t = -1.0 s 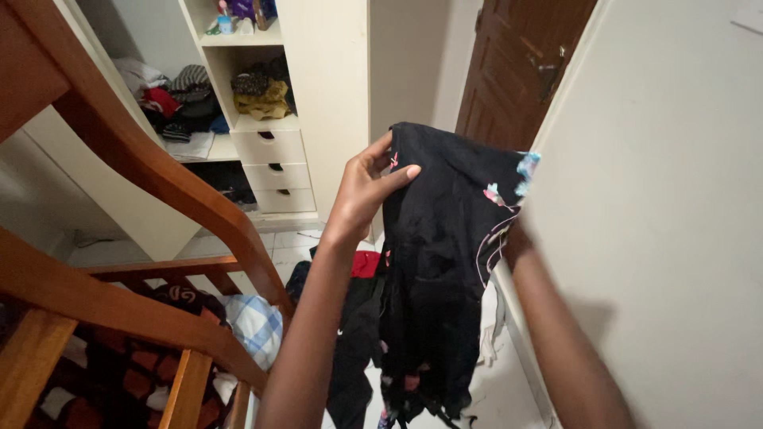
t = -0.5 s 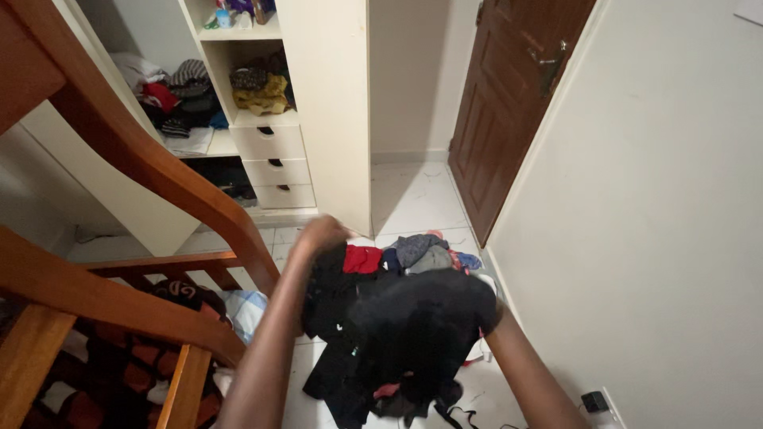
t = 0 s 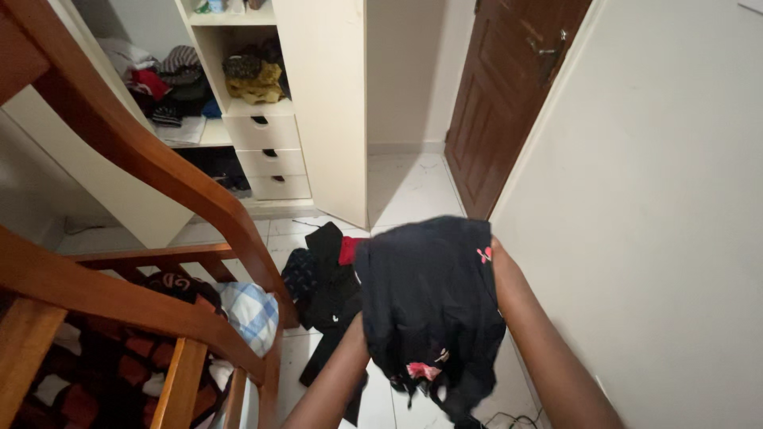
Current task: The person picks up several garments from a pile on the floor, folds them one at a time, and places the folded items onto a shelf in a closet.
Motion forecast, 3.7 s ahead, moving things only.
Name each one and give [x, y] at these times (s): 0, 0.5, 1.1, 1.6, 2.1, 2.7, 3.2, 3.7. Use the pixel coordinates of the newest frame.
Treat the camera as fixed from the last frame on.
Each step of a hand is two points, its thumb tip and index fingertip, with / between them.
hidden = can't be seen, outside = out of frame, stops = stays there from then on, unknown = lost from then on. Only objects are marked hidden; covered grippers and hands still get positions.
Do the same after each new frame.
black floral garment: [429, 304] [406, 303] [445, 316] [440, 306] [419, 300] [430, 321] [430, 323] [433, 310]
left hand: [404, 270]/[423, 274] [384, 256]/[410, 259] [384, 294]/[415, 301] [377, 298]/[382, 299] [375, 291]/[391, 287] [434, 308]/[436, 302] [407, 296]/[411, 297] [407, 297]/[402, 283]
right hand: [470, 240]/[457, 248] [511, 292]/[489, 297] [463, 295]/[431, 296] [466, 279]/[437, 275] [459, 301]/[429, 307] [468, 297]/[435, 300] [469, 304]/[453, 298] [467, 298]/[463, 287]

